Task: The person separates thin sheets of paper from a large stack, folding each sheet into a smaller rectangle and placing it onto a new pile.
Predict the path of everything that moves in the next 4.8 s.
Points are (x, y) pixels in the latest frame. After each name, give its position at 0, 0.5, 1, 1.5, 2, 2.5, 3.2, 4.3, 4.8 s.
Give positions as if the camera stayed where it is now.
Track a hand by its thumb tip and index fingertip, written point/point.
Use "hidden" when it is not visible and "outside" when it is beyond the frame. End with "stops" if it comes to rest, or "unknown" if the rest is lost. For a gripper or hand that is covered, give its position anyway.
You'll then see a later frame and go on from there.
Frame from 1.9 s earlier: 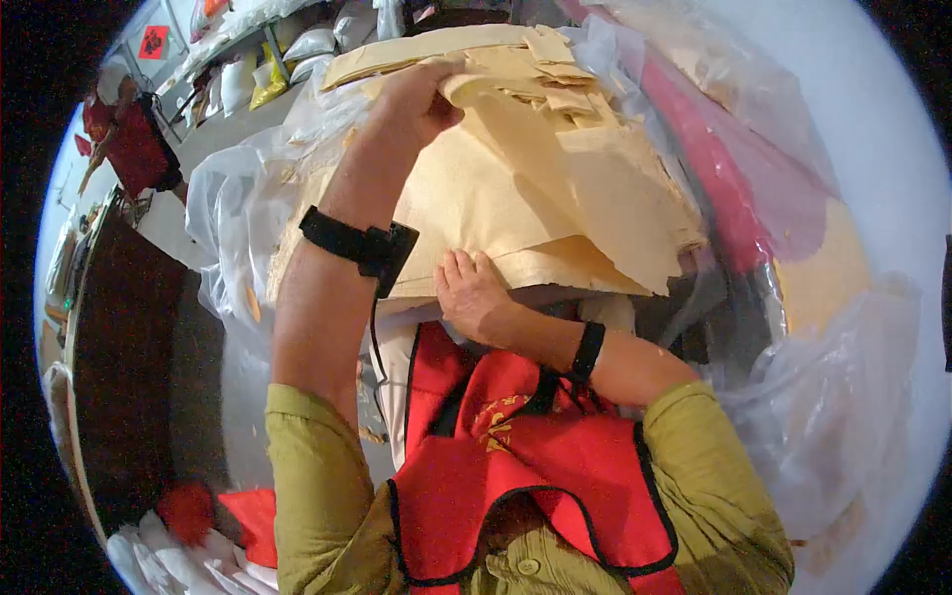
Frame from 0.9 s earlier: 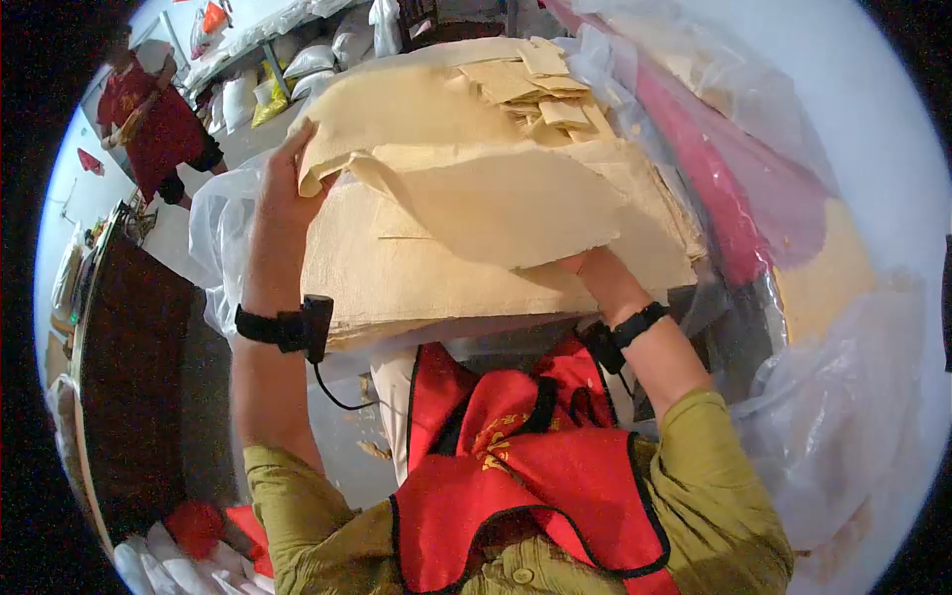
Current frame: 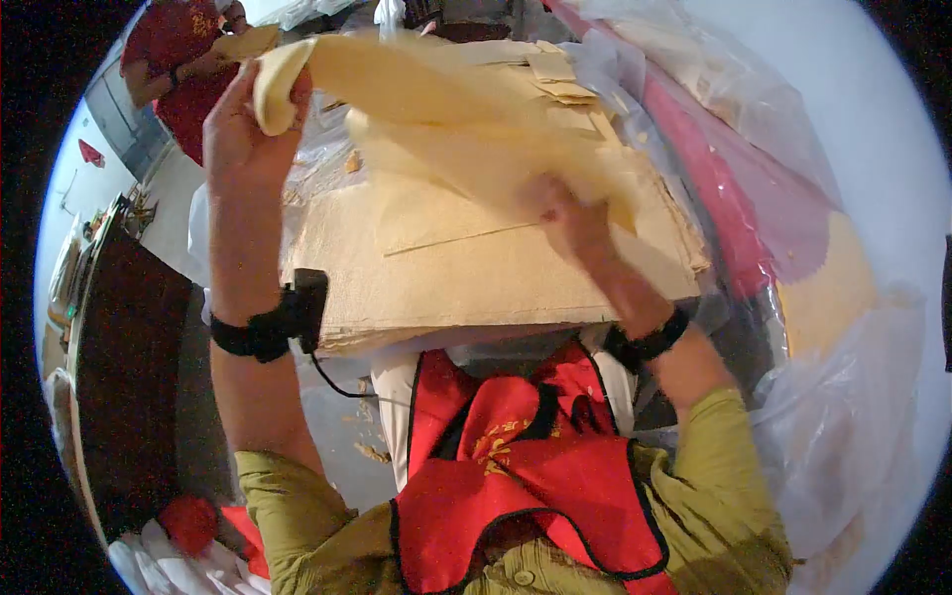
thin yellow paper sheet: (446, 126) (408, 128) (412, 228) (409, 267) (420, 265) (402, 268) (341, 281) (354, 268) (353, 274)
thin yellow paper sheet: (481, 112) (555, 99) (525, 166) stops
left hand: (250, 66)/(274, 52) (273, 92)/(294, 83) (302, 228)/(309, 219) (304, 303)/(303, 291) (429, 319)/(422, 298) (409, 333)/(408, 318) (354, 312)/(346, 298) (336, 311)/(337, 306) (318, 307)/(329, 312)
right hand: (544, 190)/(541, 181) (695, 162)/(688, 162) (609, 162)/(621, 154) (510, 221)/(515, 219) (533, 213)/(527, 206) (468, 190)/(469, 193) (357, 234)/(363, 235) (398, 227)/(403, 195) (377, 295)/(377, 243)

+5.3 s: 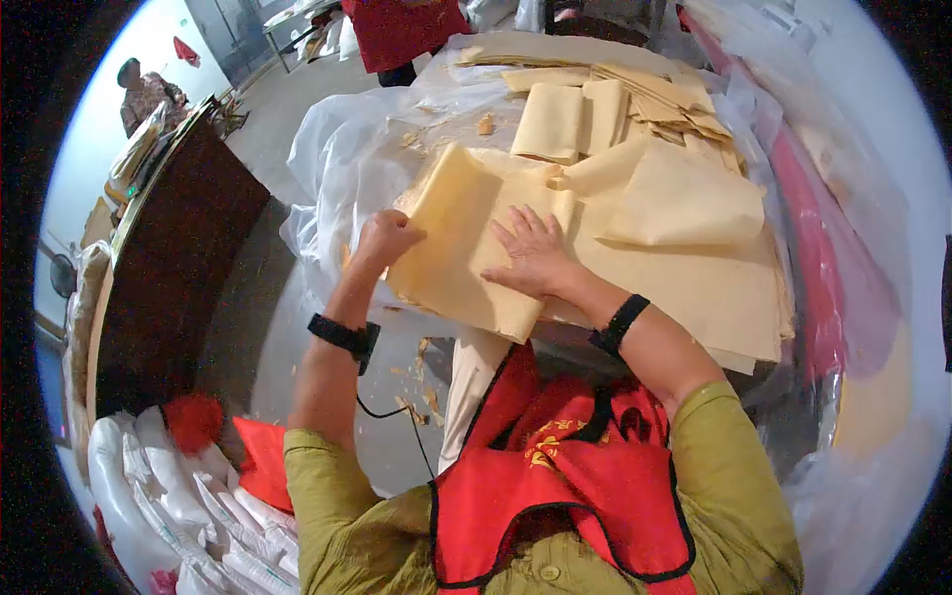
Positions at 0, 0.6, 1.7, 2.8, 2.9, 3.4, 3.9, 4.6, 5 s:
thin yellow paper sheet: (473, 245) (518, 231) (522, 251) (525, 256) (532, 262) (554, 181) (585, 112) stops
thin yellow paper sheet: (672, 193) (672, 193) (672, 193) (672, 193) (672, 193) (672, 193) (672, 193) (711, 205) (782, 223)
left hand: (420, 234)/(410, 235) (535, 301)/(514, 295) (514, 246)/(515, 246) (444, 180)/(456, 180) (446, 194)/(453, 191) (416, 173)/(440, 180) (548, 240)/(539, 229) (675, 221)/(660, 226) (778, 177)/(775, 176)
right hand: (489, 275)/(501, 222) (517, 242)/(504, 231) (555, 272)/(558, 249) (598, 296)/(586, 287) (606, 296)/(592, 289) (625, 229)/(618, 231) (631, 209)/(637, 192) (676, 319)/(680, 296) (656, 333)/(664, 298)

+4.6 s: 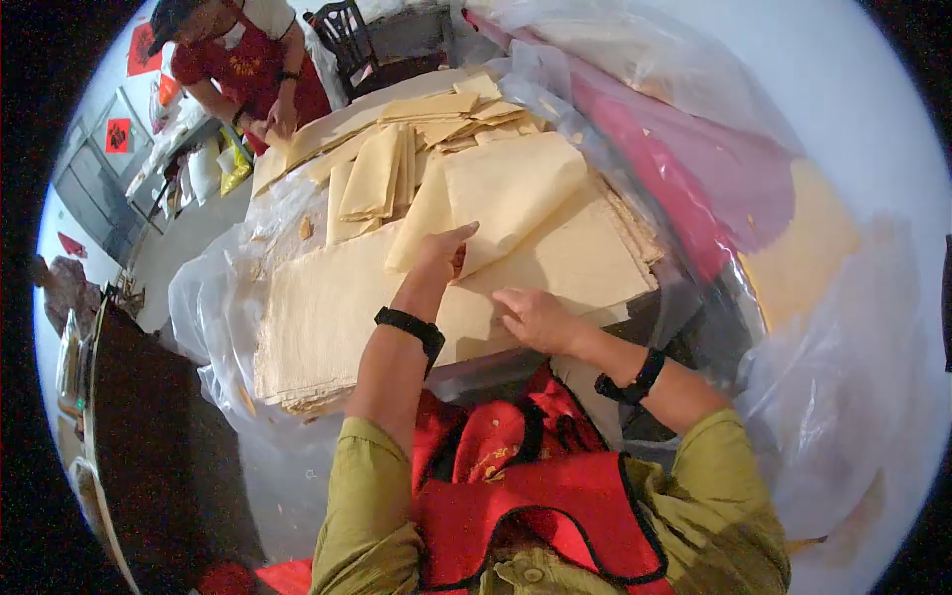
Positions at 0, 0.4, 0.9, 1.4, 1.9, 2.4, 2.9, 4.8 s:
thin yellow paper sheet: (494, 193) (531, 171) (419, 121) (393, 221) (447, 246) (466, 270) (495, 262) (483, 254)
left hand: (474, 227)/(465, 239) (512, 131)/(512, 131) (266, 202)/(265, 197) (305, 341)/(316, 331) (320, 292)/(332, 292) (306, 326)/(311, 321) (461, 331)/(454, 296) (503, 259)/(484, 227)
right hand: (501, 319)/(496, 295) (483, 343)/(474, 308) (482, 225)/(526, 188) (492, 223)/(495, 220) (604, 226)/(598, 219) (648, 242)/(642, 232) (583, 237)/(583, 226) (497, 236)/(471, 244)

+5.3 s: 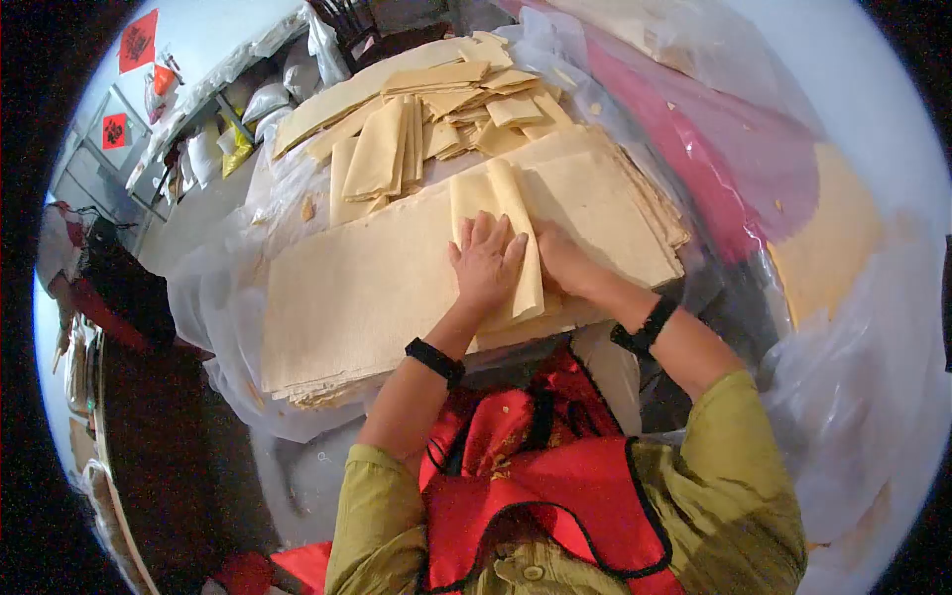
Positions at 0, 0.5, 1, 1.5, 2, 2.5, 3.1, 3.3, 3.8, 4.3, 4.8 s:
thin yellow paper sheet: (498, 245) (502, 245) (484, 272) (408, 113) stops
thin yellow paper sheet: (402, 271) (402, 271) (402, 271) (402, 271) (402, 271) (502, 264) (444, 266) (449, 214) (393, 272) (385, 277) (384, 278)
left hand: (522, 243)/(504, 221) (476, 236)/(457, 223) (418, 247)/(427, 245) (310, 261)/(320, 256) (542, 327)/(533, 308) (571, 291)/(565, 284) (569, 252)/(559, 255) (456, 248)/(461, 251) (392, 329)/(402, 332) (458, 332)/(424, 301) (456, 312)/(432, 288)
right hand: (520, 239)/(513, 228) (520, 230)/(521, 197) (499, 289)/(499, 279) (439, 144)/(443, 143) (626, 241)/(622, 235) (606, 317)/(593, 304) (567, 262)/(568, 248) (548, 238)/(556, 212) (469, 253)/(482, 231) (432, 242)/(432, 239) (436, 234)/(440, 237)

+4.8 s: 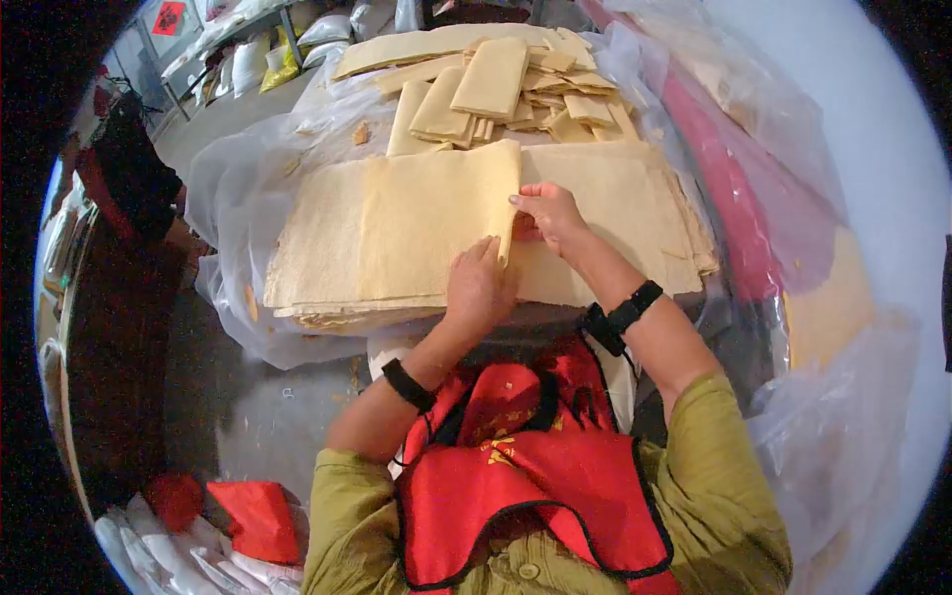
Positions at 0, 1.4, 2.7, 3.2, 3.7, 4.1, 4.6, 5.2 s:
thin yellow paper sheet: (442, 220) (482, 225) (474, 218) (462, 214) (460, 215) (460, 231) (458, 226) (467, 64)
left hand: (514, 273)/(496, 243) (408, 262)/(411, 258) (451, 187)/(459, 207) (425, 213)/(426, 207) (436, 227)/(430, 207) (432, 254)/(420, 224) (434, 253)/(419, 227) (378, 306)/(375, 287)
right hand: (514, 193)/(514, 197) (549, 224)/(542, 208) (461, 232)/(480, 200) (460, 232)/(456, 193) (455, 243)/(441, 208) (432, 218)/(419, 190) (456, 235)/(468, 186) (483, 87)/(490, 81)

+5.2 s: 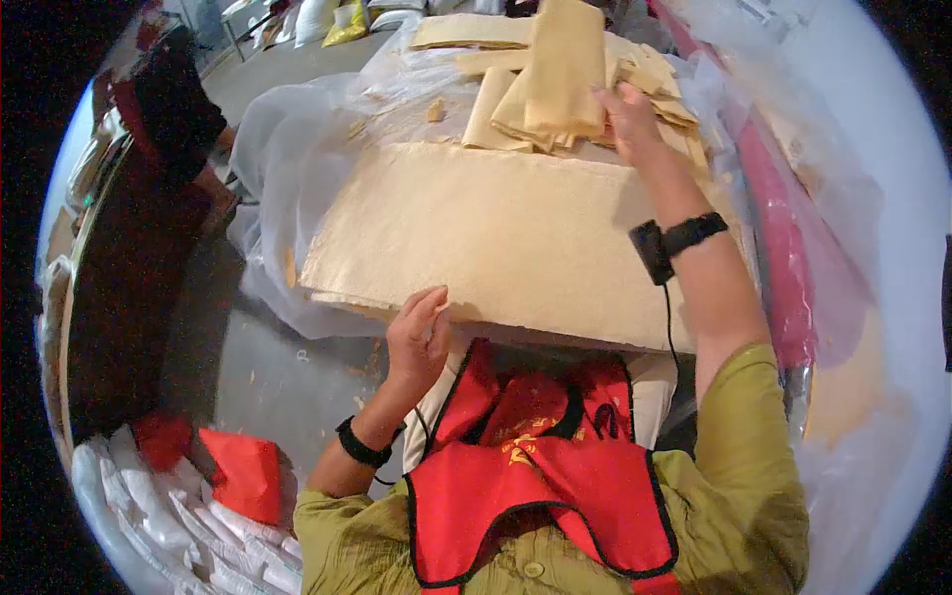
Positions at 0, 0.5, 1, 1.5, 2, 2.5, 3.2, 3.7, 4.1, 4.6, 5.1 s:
thin yellow paper sheet: (565, 67) (562, 92) stops
thin yellow paper sheet: (513, 245) (513, 245) (509, 243) (524, 209) (538, 218) (548, 221) (565, 226) (726, 167) (568, 114) (531, 216) (528, 243)
thin yellow paper sheet: hidden hidden hidden (437, 260) (449, 294) (449, 294) (449, 294) (509, 225) (355, 234) stops
left hand: (444, 313)/(444, 291) (337, 299)/(336, 290) (341, 271)/(345, 270) (496, 282)/(512, 243) (525, 313)/(532, 273) (479, 228)/(480, 237) (529, 255)/(518, 230) (462, 262)/(451, 233) (537, 277)/(524, 233) (453, 274)/(460, 261) (385, 298)/(391, 275)
right hand: (590, 101)/(594, 94) (569, 279)/(569, 252) (572, 279)/(570, 254) (570, 282)/(568, 253) (589, 268)/(589, 243) (533, 320)/(553, 266) (547, 261)/(545, 255) (833, 160)/(827, 148) (575, 192)/(577, 185) (494, 350)/(490, 341) (607, 267)/(612, 247)

